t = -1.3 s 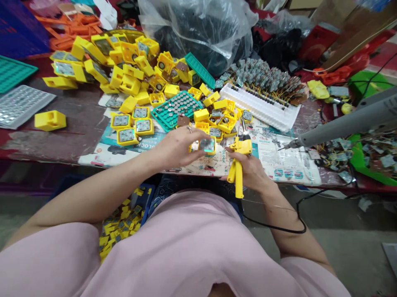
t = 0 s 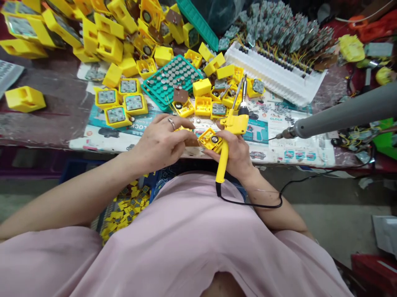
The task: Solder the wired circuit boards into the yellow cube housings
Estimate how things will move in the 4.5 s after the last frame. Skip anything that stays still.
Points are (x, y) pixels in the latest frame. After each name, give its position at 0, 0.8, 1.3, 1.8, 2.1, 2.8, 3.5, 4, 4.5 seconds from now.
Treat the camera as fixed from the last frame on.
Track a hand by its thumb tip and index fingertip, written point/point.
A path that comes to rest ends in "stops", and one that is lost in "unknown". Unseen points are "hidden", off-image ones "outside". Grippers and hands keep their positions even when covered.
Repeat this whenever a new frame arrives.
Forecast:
yellow soldering gun: (233, 130) (243, 149) (251, 166) (241, 166) (241, 165) (239, 164) (240, 164) (239, 164) (255, 147)
left hand: (186, 140)/(196, 140) (210, 134)/(204, 138) (208, 135)/(205, 135) (207, 136)/(204, 135) (210, 136)/(205, 136) (209, 135)/(206, 135) (210, 138)/(206, 138) (209, 137)/(209, 139) (213, 152)/(214, 130)

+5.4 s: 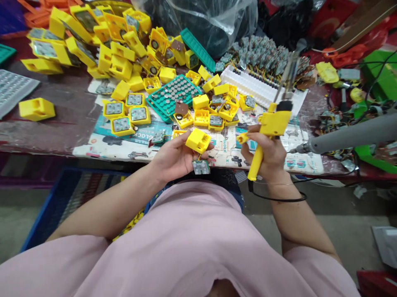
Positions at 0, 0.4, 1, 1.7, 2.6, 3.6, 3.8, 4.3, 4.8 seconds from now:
yellow soldering gun: (270, 128) (302, 124) (310, 139) (265, 139) (282, 144) (279, 147) (277, 147) (286, 150) (284, 148)
yellow utility knife: (244, 138) (280, 140) (282, 157) (242, 157) (255, 163) (256, 159) (254, 158) (261, 160) (260, 160)
yellow cube housing with grey circuit board: (198, 141) (201, 146) (199, 144) (206, 151) (205, 144) (163, 126) (166, 133) stops
left hand: (193, 129)/(209, 135) (196, 137)/(207, 140) (203, 151)/(198, 131) (206, 157)/(205, 142) (205, 132)/(214, 139) (172, 135)/(168, 115) (177, 141)/(179, 127) (213, 144)/(212, 147) (213, 153)/(218, 148)
right hand: (245, 144)/(245, 137) (251, 146)/(297, 124) (252, 159)/(288, 153) (226, 163)/(241, 155) (233, 164)/(259, 163) (241, 160)/(255, 155) (241, 160)/(254, 154) (244, 161)/(261, 156) (244, 162)/(258, 157)

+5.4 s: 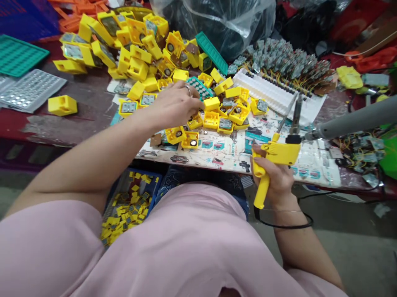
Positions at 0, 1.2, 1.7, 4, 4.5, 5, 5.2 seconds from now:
yellow soldering gun: (278, 157) (269, 144) (270, 144) (267, 179) (248, 177) (243, 179) (249, 178)
yellow utility knife: (258, 165) (245, 151) stops
yellow cube housing with brown circuit board: (194, 121) (221, 134) (224, 148) (217, 154) stops
left hand: (196, 110)/(198, 111) (218, 125)/(220, 124) (224, 140)/(215, 135) (214, 150)/(208, 150) stops
right hand: (253, 164)/(251, 159) (234, 160)/(249, 148) (228, 158)/(248, 148) (265, 187)/(285, 167) (242, 184)/(254, 188) (237, 187)/(247, 192) (246, 184)/(255, 190)

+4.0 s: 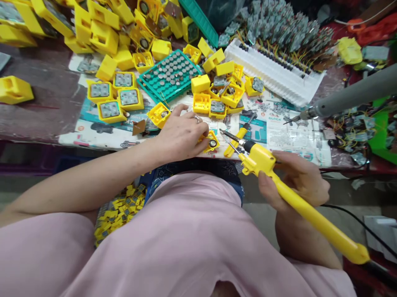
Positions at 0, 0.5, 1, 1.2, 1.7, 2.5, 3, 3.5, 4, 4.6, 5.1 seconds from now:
yellow soldering gun: (263, 165) (243, 164) (237, 166) (244, 166) (244, 164) (240, 161) (240, 163) (240, 164) (239, 163) (237, 164) (270, 157)
right hand: (261, 174)/(282, 152) (237, 171)/(250, 175) (232, 175)/(242, 180) (241, 171)/(251, 177) (240, 170)/(253, 177) (235, 167)/(246, 177) (234, 167)/(246, 175) (234, 172)/(244, 176) (233, 168)/(246, 178) (232, 168)/(244, 180) (262, 167)/(290, 153)

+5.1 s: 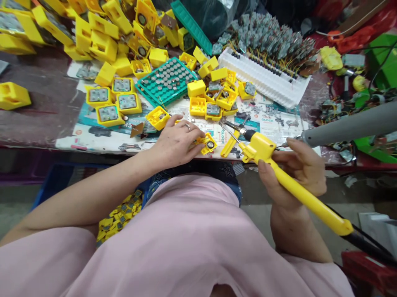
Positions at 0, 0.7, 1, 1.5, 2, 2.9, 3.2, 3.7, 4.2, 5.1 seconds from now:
yellow soldering gun: (263, 153) (241, 166) (235, 165) (250, 162) (268, 156) (243, 130) (311, 119) (268, 120) (285, 112) (296, 135)
yellow utility knife: (230, 144) (230, 144) (230, 144) (230, 144) (230, 144) (227, 141) (263, 137) (236, 142) (244, 138) (247, 158)
yellow cube housing with brown circuit board: (207, 144) (207, 145) (207, 145) (209, 144) (207, 143) (207, 143) (207, 142) (209, 141) (209, 142) (203, 133)
left hand: (203, 143)/(203, 139) (204, 144)/(203, 142) (204, 145)/(204, 142) (203, 145)/(203, 140) (210, 149)/(201, 138) (208, 150)/(204, 132) (209, 150)/(204, 132) (210, 150)/(205, 132) (210, 149)/(206, 131) (201, 121)/(211, 136)
right hand: (256, 164)/(280, 149) (238, 175)/(250, 165) (231, 174)/(240, 165) (243, 170)/(258, 158) (257, 184)/(269, 148) (239, 139)/(229, 133) (247, 143)/(277, 126) (229, 150)/(244, 137) (237, 144)/(255, 131) (234, 162)/(257, 162)

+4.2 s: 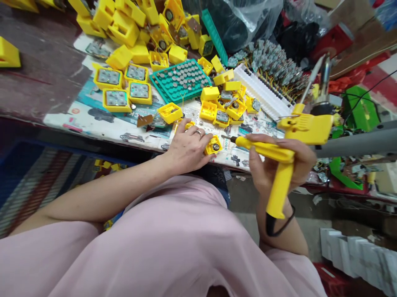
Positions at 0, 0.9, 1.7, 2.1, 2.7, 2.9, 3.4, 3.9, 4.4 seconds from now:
yellow soldering gun: (302, 134) (307, 155) (292, 145) (266, 154) (224, 156) (224, 153) (225, 152) (231, 148) (232, 144)
yellow utility knife: (263, 149) (266, 168) (259, 154) (243, 161) (208, 163) (208, 160) (208, 157) (209, 151) (212, 147)
yellow cube housing with brown circuit board: (213, 146) (212, 137) (211, 142) (173, 104) (141, 93) (139, 86) hidden hidden hidden
open yellow cube housing: (186, 126) (186, 126) (186, 126) (186, 126) (186, 126) (186, 126) (186, 126) (171, 122) (150, 97)
left hand: (213, 153)/(212, 136) (213, 125)/(218, 142) (217, 130)/(216, 151) (177, 119)/(176, 90) (142, 96)/(153, 87) (136, 97)/(148, 91) (175, 131)/(186, 114) (164, 127)/(168, 126) (166, 104)/(168, 98)
right hand: (249, 153)/(276, 146) (244, 169)/(275, 172) (242, 156)/(264, 151) (236, 164)/(241, 160) (219, 162)/(206, 160) (218, 160)/(206, 158) (217, 159)/(205, 153) (219, 155)/(211, 148) (222, 155)/(215, 144)

